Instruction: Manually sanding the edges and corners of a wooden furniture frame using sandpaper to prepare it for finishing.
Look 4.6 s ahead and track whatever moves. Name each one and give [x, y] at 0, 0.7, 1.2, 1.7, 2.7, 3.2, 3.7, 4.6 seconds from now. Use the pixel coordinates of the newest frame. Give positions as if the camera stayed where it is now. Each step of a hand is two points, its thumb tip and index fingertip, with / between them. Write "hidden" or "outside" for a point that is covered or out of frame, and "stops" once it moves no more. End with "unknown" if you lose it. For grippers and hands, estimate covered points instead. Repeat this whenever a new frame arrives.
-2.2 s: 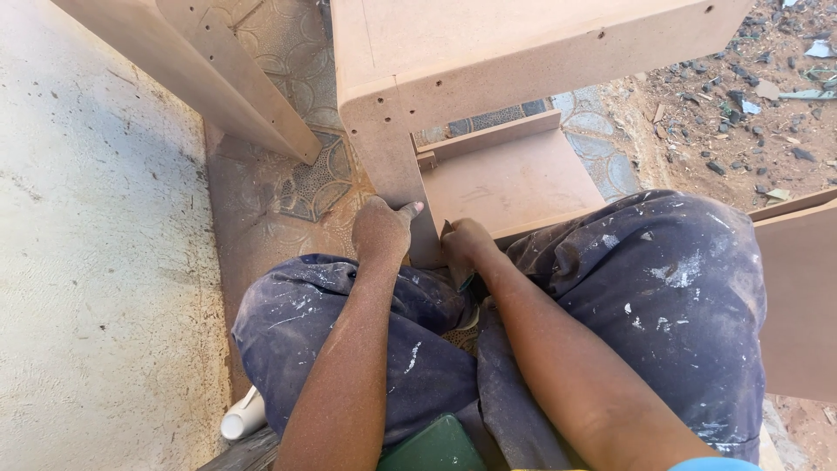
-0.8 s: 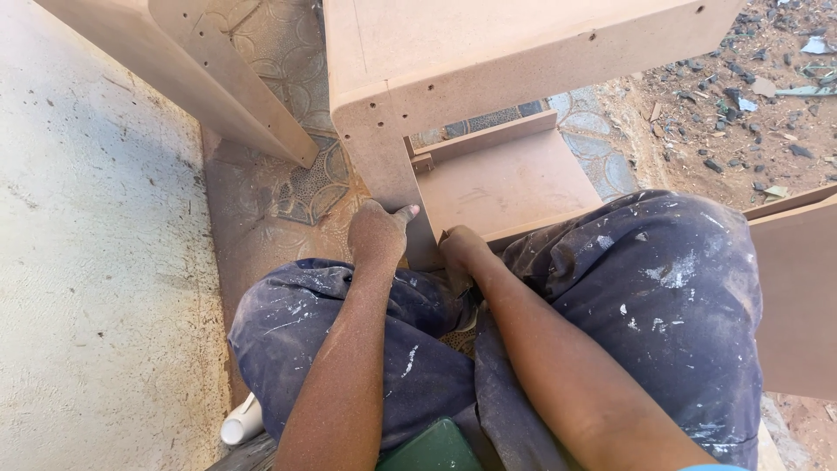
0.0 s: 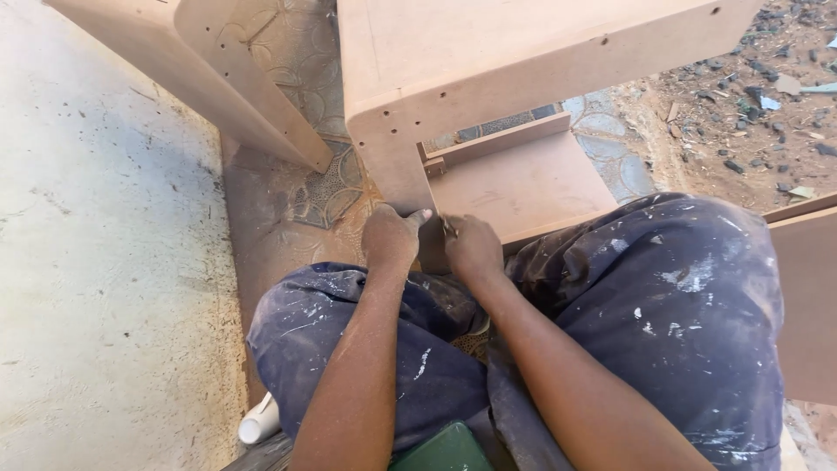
folded dark sandpaper: [447, 229] [437, 218] [439, 200] [436, 203] [452, 238] [451, 225] [449, 215] [465, 268]
right hand: [451, 234]/[443, 229] [450, 218]/[436, 198] [445, 199]/[433, 188] [438, 204]/[427, 194] [449, 254]/[444, 239] [446, 235]/[445, 225] [443, 228]/[444, 220] [457, 255]/[461, 254]

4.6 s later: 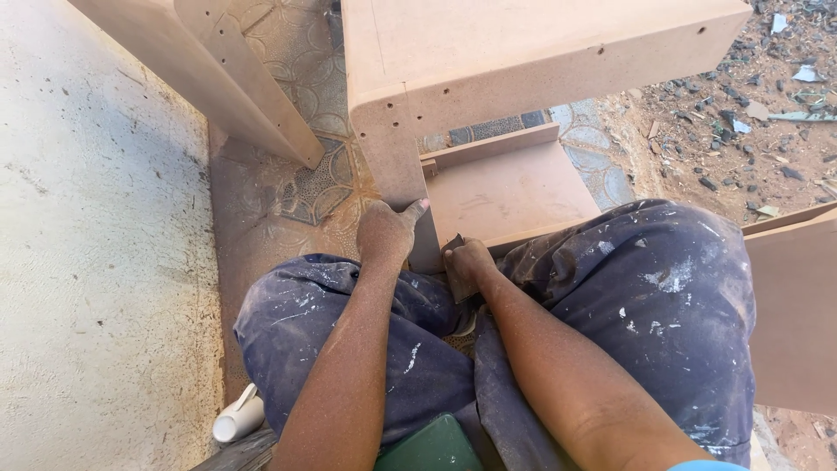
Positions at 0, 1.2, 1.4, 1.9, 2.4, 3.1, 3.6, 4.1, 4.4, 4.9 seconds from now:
folded dark sandpaper: [456, 268] [460, 260] [460, 270] [459, 268] [461, 266] [455, 277] [459, 272] [459, 267] [453, 271] [428, 274]
left hand: [425, 205]/[393, 218] [422, 204]/[396, 217] [424, 204]/[396, 217] [425, 205]/[397, 218] [426, 206]/[398, 218] [422, 205]/[396, 218] [429, 204]/[397, 217] [430, 201]/[397, 216] [430, 202]/[395, 218] [435, 183]/[397, 219]
right hand: [449, 254]/[454, 254] [451, 249]/[448, 248] [445, 263]/[446, 257] [446, 260]/[443, 259] [453, 249]/[448, 254] [442, 262]/[442, 258] [467, 289]/[460, 266] [461, 252]/[460, 253] [445, 261]/[443, 259] [438, 255]/[445, 263]

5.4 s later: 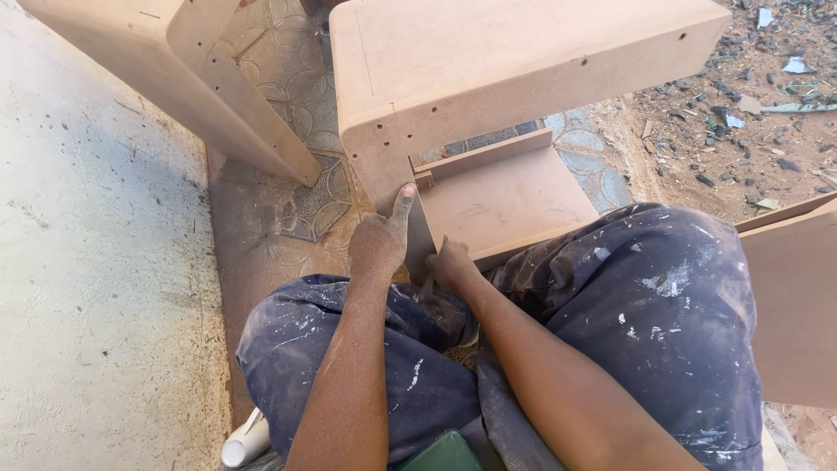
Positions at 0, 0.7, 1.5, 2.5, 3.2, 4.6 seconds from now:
folded dark sandpaper: [430, 279] [452, 272] [452, 272] [432, 228] [433, 239] [449, 265]
right hand: [441, 275]/[440, 267] [453, 270]/[458, 266] [448, 258]/[445, 253] [429, 234]/[421, 230] [437, 245]/[428, 241] [438, 255]/[438, 251]

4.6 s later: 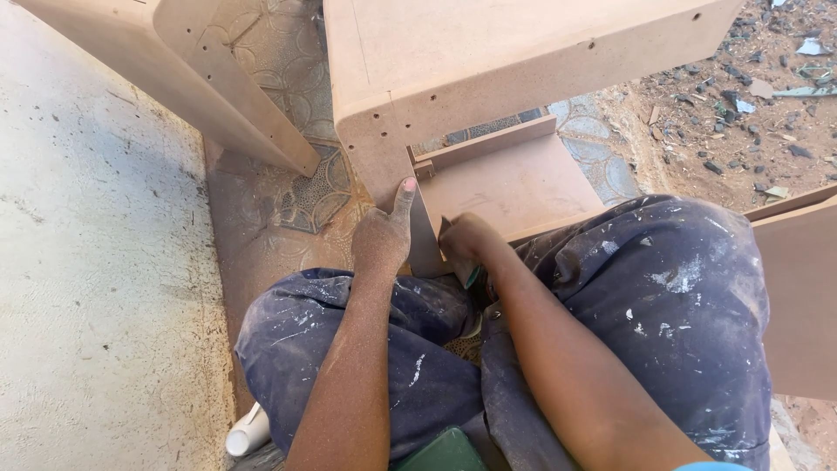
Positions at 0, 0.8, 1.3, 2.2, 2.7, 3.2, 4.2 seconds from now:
folded dark sandpaper: [456, 256] [457, 268] [443, 227] [435, 198] [454, 242] [457, 257] [434, 271]
right hand: [445, 246]/[445, 242] [446, 251]/[446, 247] [447, 238]/[433, 233] [440, 209]/[421, 199] [438, 225]/[437, 224] [446, 240]/[444, 241] [447, 247]/[444, 249]

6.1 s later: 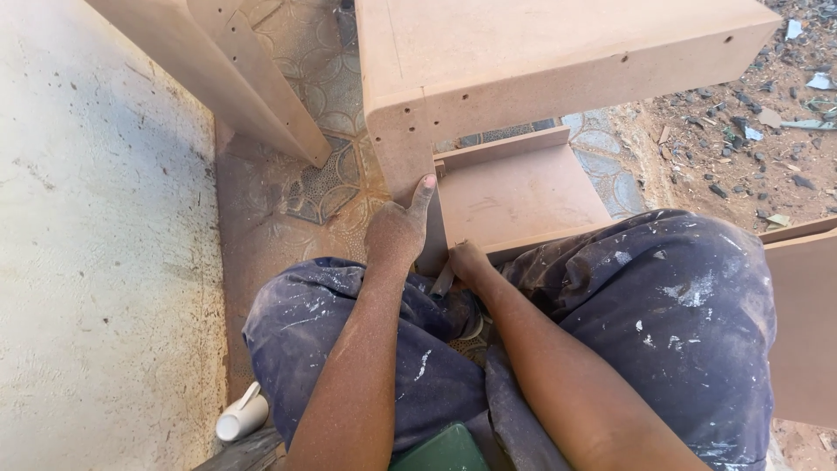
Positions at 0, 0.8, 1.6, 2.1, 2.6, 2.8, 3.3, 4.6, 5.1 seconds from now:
folded dark sandpaper: [443, 279] [459, 246] [460, 231] [461, 238] [458, 249] [446, 265] [452, 259] [469, 270] [467, 267]
right hand: [453, 253]/[448, 258] [463, 239]/[474, 230] [450, 220]/[458, 217] [454, 228]/[460, 227] [457, 241]/[461, 245] [451, 243]/[459, 246] [445, 244]/[458, 241] [463, 253]/[463, 250] [461, 248]/[461, 242]

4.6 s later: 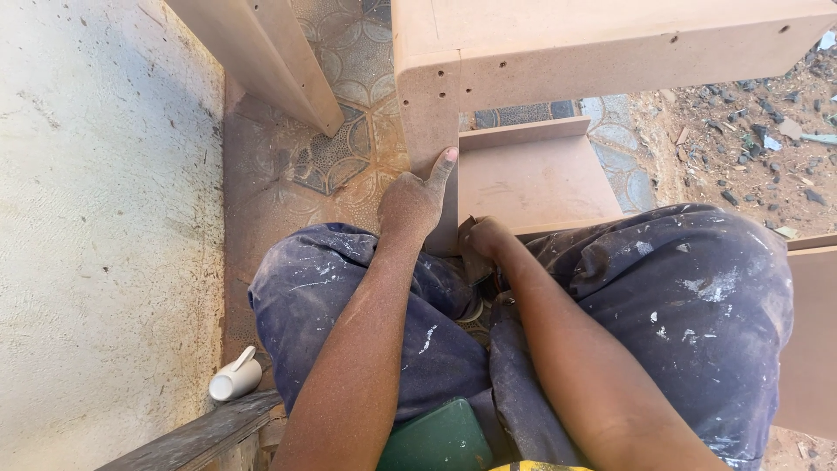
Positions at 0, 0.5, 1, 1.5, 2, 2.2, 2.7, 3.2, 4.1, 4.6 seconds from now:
folded dark sandpaper: [472, 256] [470, 254] [466, 215] [474, 258] [456, 266] [454, 254] [454, 264] [454, 254] [450, 225] [449, 248]
right hand: [468, 239]/[468, 237] [465, 235]/[466, 229] [469, 224]/[458, 210] [473, 240]/[466, 231] [460, 262]/[448, 253] [459, 252]/[447, 244] [458, 262]/[447, 254] [455, 248]/[446, 237] [461, 231]/[447, 219] [461, 245]/[445, 240]

